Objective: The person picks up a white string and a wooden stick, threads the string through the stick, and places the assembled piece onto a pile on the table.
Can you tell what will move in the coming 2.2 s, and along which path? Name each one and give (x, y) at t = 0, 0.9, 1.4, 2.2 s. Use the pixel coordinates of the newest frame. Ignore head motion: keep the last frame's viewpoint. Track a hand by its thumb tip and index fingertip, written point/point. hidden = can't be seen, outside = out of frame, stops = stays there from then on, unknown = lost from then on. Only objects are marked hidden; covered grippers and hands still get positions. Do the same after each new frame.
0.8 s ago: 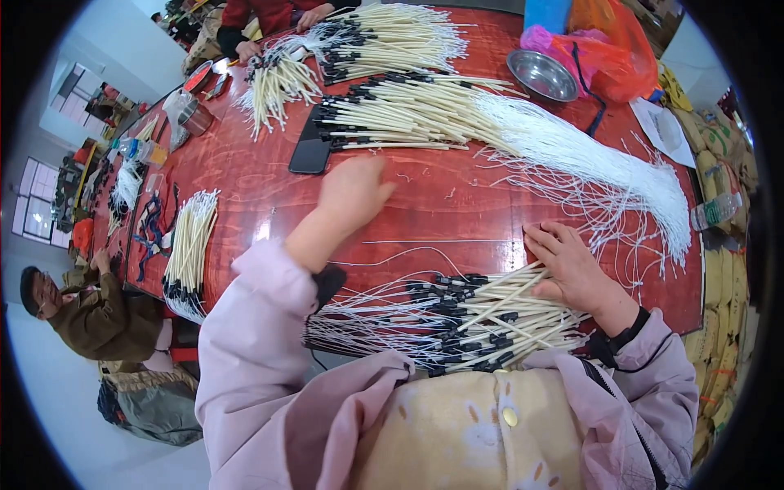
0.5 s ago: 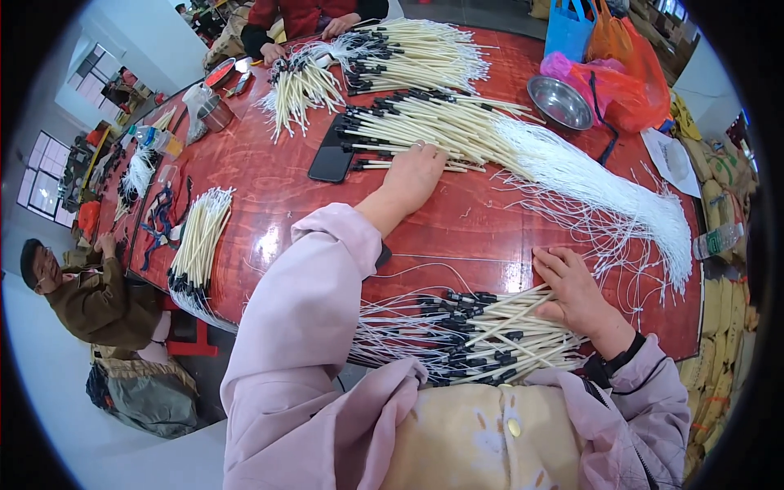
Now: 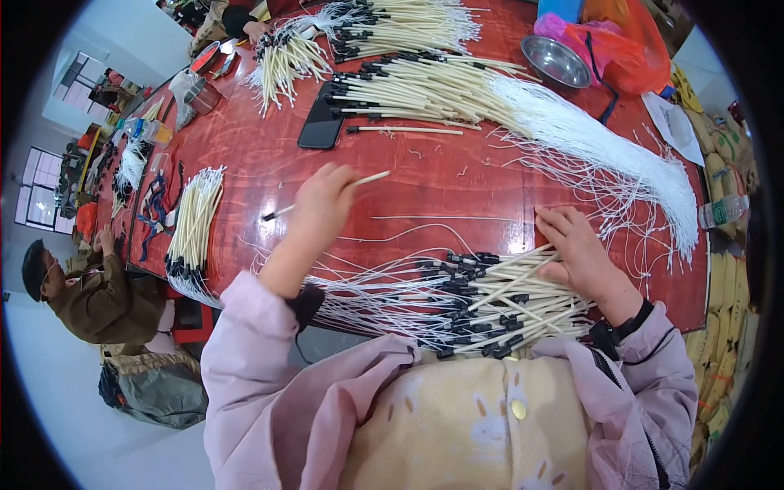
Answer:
wooden stick with black tip: (326, 194) (311, 230) (312, 227) (366, 208)
left hand: (353, 184)/(356, 179) (334, 225)/(335, 220) (336, 223)/(336, 219) (389, 210)/(390, 207)

